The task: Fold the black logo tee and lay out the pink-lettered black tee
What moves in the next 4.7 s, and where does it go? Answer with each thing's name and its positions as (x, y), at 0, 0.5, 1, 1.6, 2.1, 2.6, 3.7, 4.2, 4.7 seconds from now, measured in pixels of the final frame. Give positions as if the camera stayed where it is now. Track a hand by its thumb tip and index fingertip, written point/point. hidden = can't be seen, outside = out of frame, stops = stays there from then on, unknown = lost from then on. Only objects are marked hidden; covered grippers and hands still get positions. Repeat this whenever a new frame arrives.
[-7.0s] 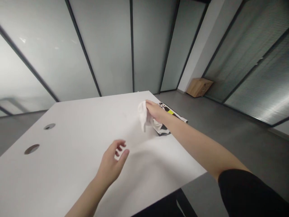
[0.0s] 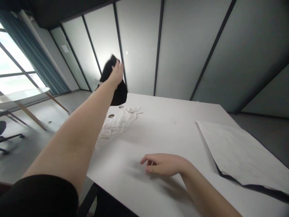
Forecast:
black tee with yellow and white graphic: (115, 84) (97, 127) stops
white shirt: (242, 154) (242, 154) (233, 151) (203, 137) (185, 166) (197, 159) (135, 140) (113, 133) (120, 137)
black tee with pink lettering: hidden hidden hidden (267, 166) (267, 166) (267, 166) (267, 166) (267, 166) (230, 166)
left hand: (129, 76)/(124, 79) (121, 125)/(115, 120) (124, 135)/(121, 129) (151, 154)/(151, 158) (167, 147)/(162, 153) (140, 137)/(137, 140) unknown
right hand: (145, 172)/(141, 166) (159, 161)/(155, 156) (248, 178)/(246, 168) (202, 125)/(197, 126) (179, 148)/(175, 136) (198, 119)/(190, 120) (167, 157)/(159, 151) (173, 158)/(164, 151) unknown

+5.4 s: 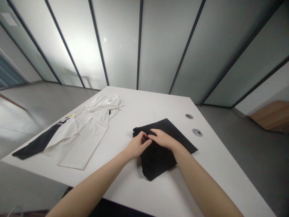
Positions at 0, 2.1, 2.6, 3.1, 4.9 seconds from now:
black tee with pink lettering: (162, 149) (145, 153) (99, 140) (79, 134) (64, 150)
black tee with small logo: hidden hidden (152, 151) (152, 151) (141, 140)
left hand: (150, 141)/(148, 140) (113, 134)/(116, 129) unknown
right hand: (149, 133)/(148, 131) (161, 132)/(155, 128) (145, 136)/(146, 137) (138, 158)/(140, 148) (167, 125)/(163, 126)

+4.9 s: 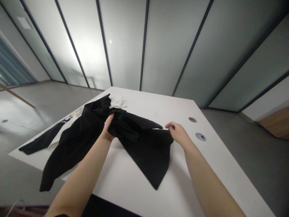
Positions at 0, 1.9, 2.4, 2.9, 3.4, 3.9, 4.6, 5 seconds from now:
black tee with small logo: (142, 142) (112, 102) (91, 118) stops
left hand: (115, 111)/(120, 113) (117, 98)/(111, 91) (122, 120)/(118, 115) (142, 132)/(141, 125) (139, 130)/(141, 124) (138, 134)/(138, 126) stops
right hand: (169, 128)/(165, 128) (162, 129)/(162, 129) (160, 129)/(161, 129) (160, 129)/(161, 129) (155, 128)/(153, 124) (152, 138)/(153, 130) stops

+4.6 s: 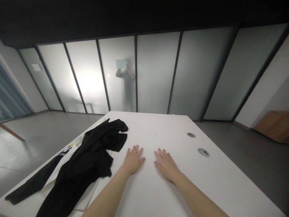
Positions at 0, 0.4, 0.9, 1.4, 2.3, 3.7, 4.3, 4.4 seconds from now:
left hand: (144, 158)/(142, 149) (144, 158)/(142, 149) (144, 157)/(142, 149) (144, 157)/(143, 148) (144, 158)/(143, 148) (130, 144)/(131, 142) (106, 142)/(102, 139) (106, 142)/(100, 139)

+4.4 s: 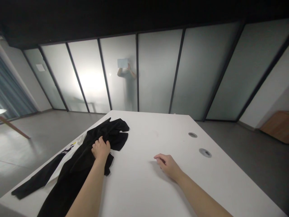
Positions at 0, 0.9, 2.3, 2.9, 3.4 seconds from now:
black tee with small logo: (97, 143) (153, 162) (145, 143) (145, 150) (154, 157)
left hand: (107, 141)/(101, 137) (153, 178)/(156, 171) (112, 136)/(118, 134) (103, 136)/(110, 134) (122, 142)/(120, 135)
right hand: (157, 159)/(153, 161) (163, 151)/(161, 144) (177, 145)/(175, 143) (185, 138)/(177, 146) (181, 153)/(181, 154)

